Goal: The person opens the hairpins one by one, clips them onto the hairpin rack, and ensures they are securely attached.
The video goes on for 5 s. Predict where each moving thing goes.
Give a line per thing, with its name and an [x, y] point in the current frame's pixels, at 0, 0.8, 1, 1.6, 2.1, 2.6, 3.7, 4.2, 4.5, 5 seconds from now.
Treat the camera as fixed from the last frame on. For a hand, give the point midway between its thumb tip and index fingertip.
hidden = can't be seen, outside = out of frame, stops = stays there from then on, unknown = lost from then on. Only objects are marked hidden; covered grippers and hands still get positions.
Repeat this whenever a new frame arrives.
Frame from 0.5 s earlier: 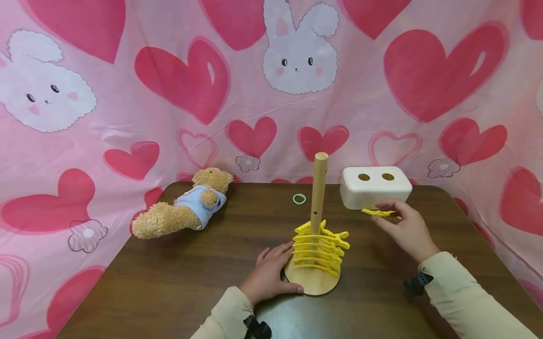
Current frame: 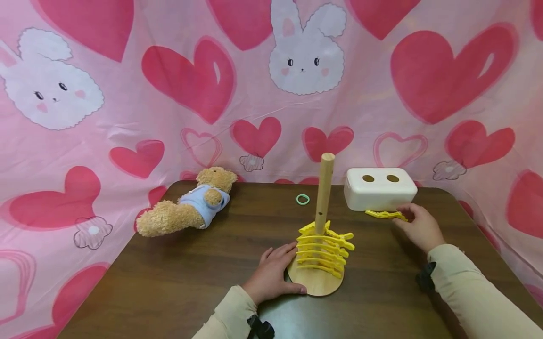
yellow hair clip: [385, 215] [381, 218] [379, 218] [377, 222] [373, 221] [366, 221] [337, 225] [333, 226] [329, 227] [329, 226]
right hand: [398, 217] [401, 225] [397, 227] [395, 229] [392, 229] [388, 230] [360, 231] [353, 231] stops

